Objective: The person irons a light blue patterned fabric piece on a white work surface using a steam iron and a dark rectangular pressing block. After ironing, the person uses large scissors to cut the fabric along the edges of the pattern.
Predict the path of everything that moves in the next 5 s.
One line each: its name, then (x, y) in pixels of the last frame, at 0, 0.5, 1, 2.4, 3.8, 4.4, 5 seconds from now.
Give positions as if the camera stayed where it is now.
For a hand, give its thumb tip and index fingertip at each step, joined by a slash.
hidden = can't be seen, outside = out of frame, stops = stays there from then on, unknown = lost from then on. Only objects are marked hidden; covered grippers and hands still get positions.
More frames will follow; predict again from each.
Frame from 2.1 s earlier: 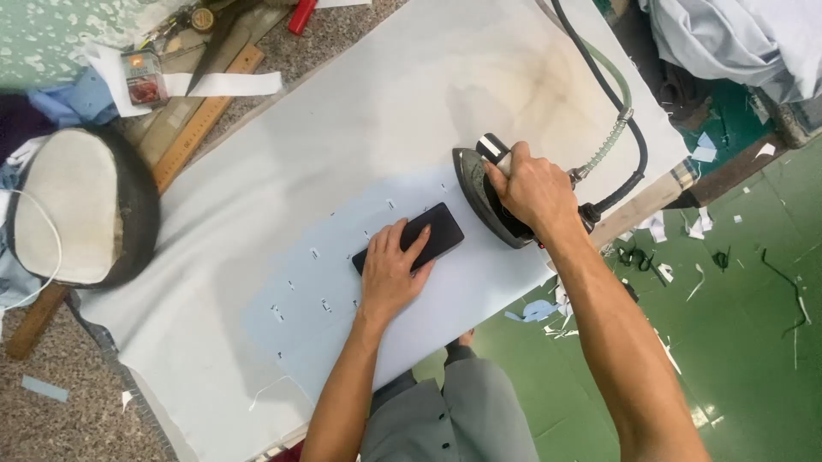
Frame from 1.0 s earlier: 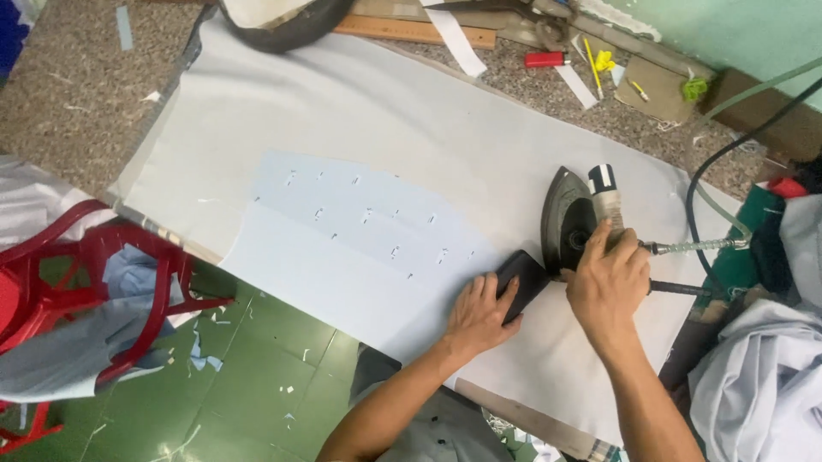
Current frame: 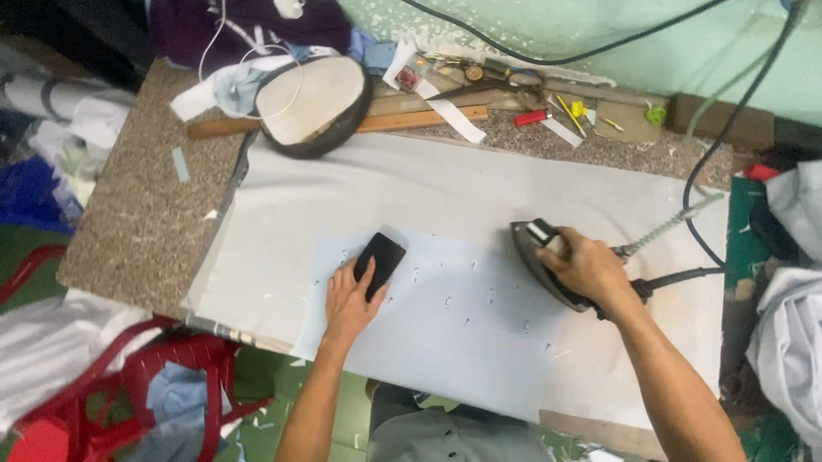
steam iron: (565, 267) (422, 287) (527, 307) (651, 269) (654, 279) stops
dark rectangular pressing block: (371, 269) (342, 241) (357, 254) (622, 196) stops
light blue patterned fabric piece: (437, 318) (437, 318) (437, 318) (437, 318) (405, 310) (445, 211) (448, 241)
left hand: (386, 287)/(374, 259) (346, 257)/(346, 235) (365, 273)/(366, 244) (363, 230)/(364, 213) (249, 139)/(270, 130) (301, 277)/(316, 269) (372, 352)/(379, 329)
right hand: (546, 251)/(561, 234) (387, 268)/(406, 260) (515, 281)/(531, 283) (651, 241)/(687, 250) (657, 232)/(638, 202) (560, 336)/(543, 320) (523, 371)/(513, 354)

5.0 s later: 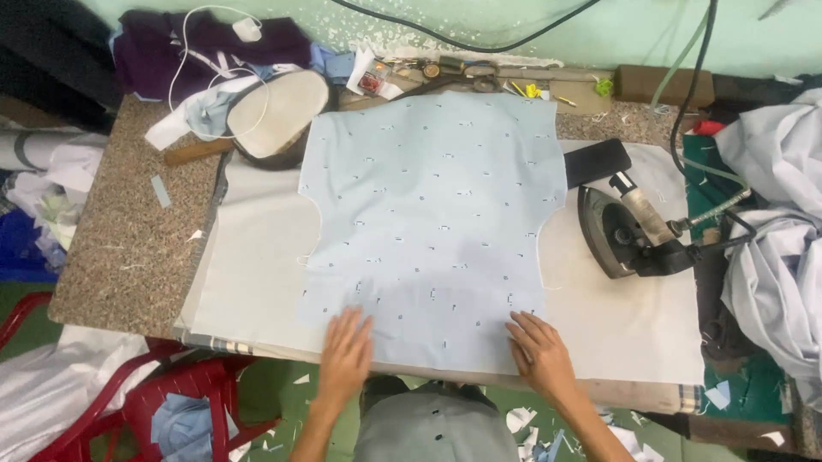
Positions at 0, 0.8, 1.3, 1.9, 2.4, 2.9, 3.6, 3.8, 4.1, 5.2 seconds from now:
steam iron: (632, 234) (632, 234) (621, 233) (615, 309) (619, 290) (605, 281) (299, 218) (299, 212) (380, 225) (616, 291)
dark rectangular pressing block: (591, 163) (591, 163) (591, 163) (600, 171) (535, 229) (321, 244) (301, 305) (300, 304) (306, 301) (512, 264)
left hand: (369, 342)/(373, 319) (348, 218)/(345, 197) (413, 193)/(410, 174) (594, 187)/(611, 162) (533, 256)/(552, 227) (341, 252)/(328, 229) (331, 315)/(316, 289) (330, 315)/(315, 288) (331, 311)/(318, 286) (505, 288)/(526, 263)
right hand: (517, 341)/(505, 327) (471, 229)/(472, 214) (610, 207)/(636, 197) (613, 283)/(635, 290) (633, 333)/(642, 291) (587, 263)/(608, 250) (272, 225)/(288, 207) (271, 213)/(291, 199) (348, 206)/(372, 201) (614, 260)/(630, 271)

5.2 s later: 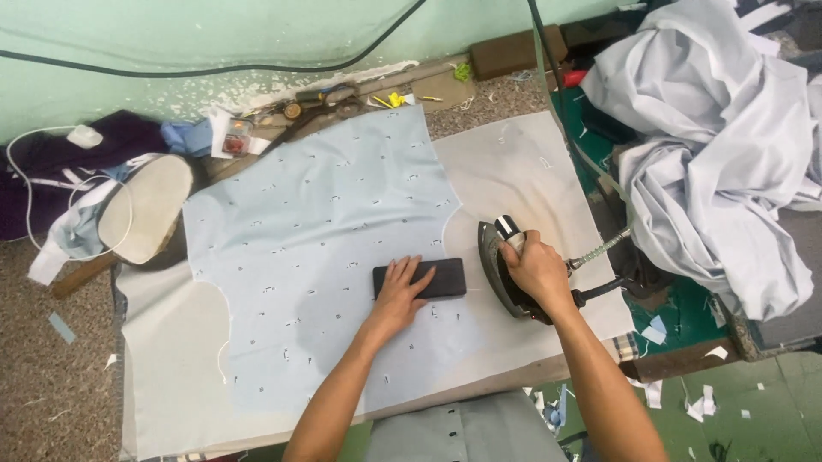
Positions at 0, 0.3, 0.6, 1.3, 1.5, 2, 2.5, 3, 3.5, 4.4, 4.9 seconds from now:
steam iron: (519, 272) (526, 283) (515, 274) (264, 342) (240, 350) (242, 355) (250, 352) (241, 360) (229, 363) (234, 391) (216, 397)
dark rectangular pressing block: (419, 278) (434, 236) (364, 286) (138, 404) (128, 407) (206, 449) (372, 351) (369, 346) (369, 346) (415, 320) (380, 324)
left hand: (424, 300)/(436, 269) (443, 255)/(446, 225) (380, 304)/(380, 273) (178, 393)/(153, 383) (171, 394)/(144, 386) (250, 438)/(213, 434) (363, 342)/(349, 334) (296, 384)/(256, 400) (293, 383)/(255, 400) (433, 324)/(409, 299) (375, 287)/(384, 291)
right hand: (503, 247)/(525, 248) (513, 255)/(534, 250) (494, 252)/(515, 238) (236, 356)/(261, 327) (223, 363)/(242, 337) (215, 369)/(228, 343) (215, 366)/(232, 339) (212, 376)/(229, 351) (210, 378)/(223, 350) (213, 411)/(220, 379) (194, 420)/(209, 389)

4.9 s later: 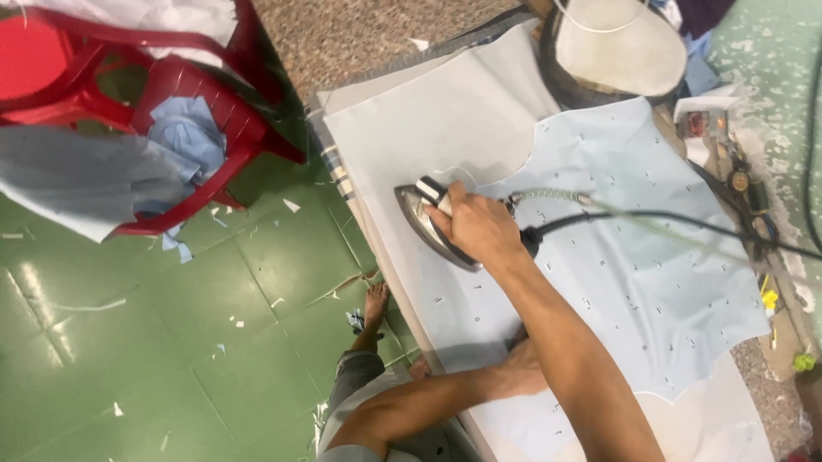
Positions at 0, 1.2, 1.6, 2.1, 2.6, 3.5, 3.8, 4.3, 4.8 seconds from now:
steam iron: (456, 225) (554, 313) (577, 367) (583, 370) (599, 392) (595, 442) (604, 451) outside outside
dark rectangular pressing block: (524, 344) (463, 216) (492, 246) (493, 234) (528, 276) (563, 347) (563, 346) (559, 345) (587, 425)
left hand: (565, 332)/(557, 337) (448, 235)/(488, 207) (465, 258)/(512, 244) (461, 246)/(511, 232) (494, 286)/(529, 291) (527, 356)/(555, 358) (528, 353)/(556, 356) (525, 350)/(555, 355) (560, 434)/(590, 428)
right hand: (429, 208)/(456, 208) (526, 297)/(544, 300) (554, 349)/(569, 350) (552, 355)/(567, 350) (627, 370)/(618, 394) (634, 435)/(616, 454) (642, 441)/(623, 460) (642, 456)/outside outside

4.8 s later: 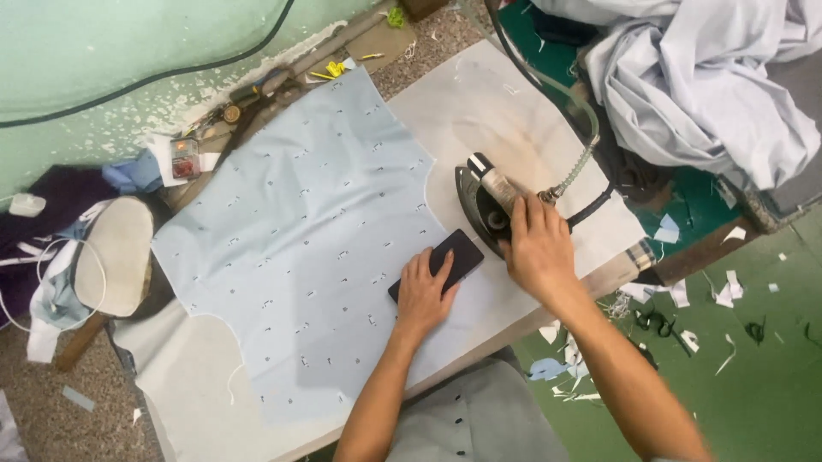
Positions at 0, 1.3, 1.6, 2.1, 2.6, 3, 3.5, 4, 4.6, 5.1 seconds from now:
steam iron: (503, 208) (435, 194) (468, 192) (495, 186) (497, 188) (494, 192) (329, 282) (258, 319) (273, 311) (404, 219)
dark rectangular pressing block: (437, 269) (307, 270) (308, 271) (409, 246) (408, 248) (312, 303) (225, 369) (186, 449) (210, 429) (324, 297)
left hand: (458, 283)/(452, 252) (329, 272)/(311, 251) (331, 273)/(310, 249) (426, 264)/(428, 224) (435, 261)/(422, 226) (340, 306)/(313, 276) (247, 360)/(217, 344) (208, 429)/(174, 438) (235, 414)/(198, 412) (350, 307)/(338, 272)
right hand: (501, 246)/(518, 200) (411, 170)/(432, 165) (445, 167)/(468, 158) (466, 170)/(486, 154) (466, 166)/(489, 148) (465, 178)/(487, 155) (310, 293)/(319, 262) (260, 331)/(253, 320) (264, 316)/(254, 302) (393, 216)/(389, 197)

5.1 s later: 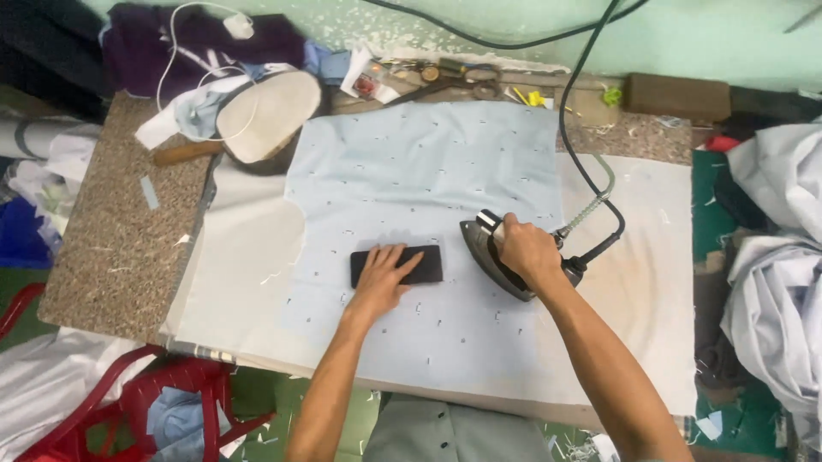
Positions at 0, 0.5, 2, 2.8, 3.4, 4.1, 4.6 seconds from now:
steam iron: (511, 257) (545, 260) (296, 310) (447, 304) (474, 320) (491, 344) (509, 355)
dark rectangular pressing block: (396, 266) (443, 271) (204, 295) (349, 295) (358, 298) (358, 300) (379, 301)
left hand: (408, 289)/(421, 255) (454, 294)/(464, 260) (228, 296)/(203, 280) (371, 307)/(363, 275) (384, 308)/(367, 278) (386, 307)/(367, 278) (400, 319)/(386, 282)
right hand: (505, 247)/(511, 230) (568, 300)/(569, 260) (268, 323)/(291, 304) (424, 326)/(436, 304) (445, 346)/(459, 324) (467, 374)/(477, 353) (488, 394)/(494, 364)

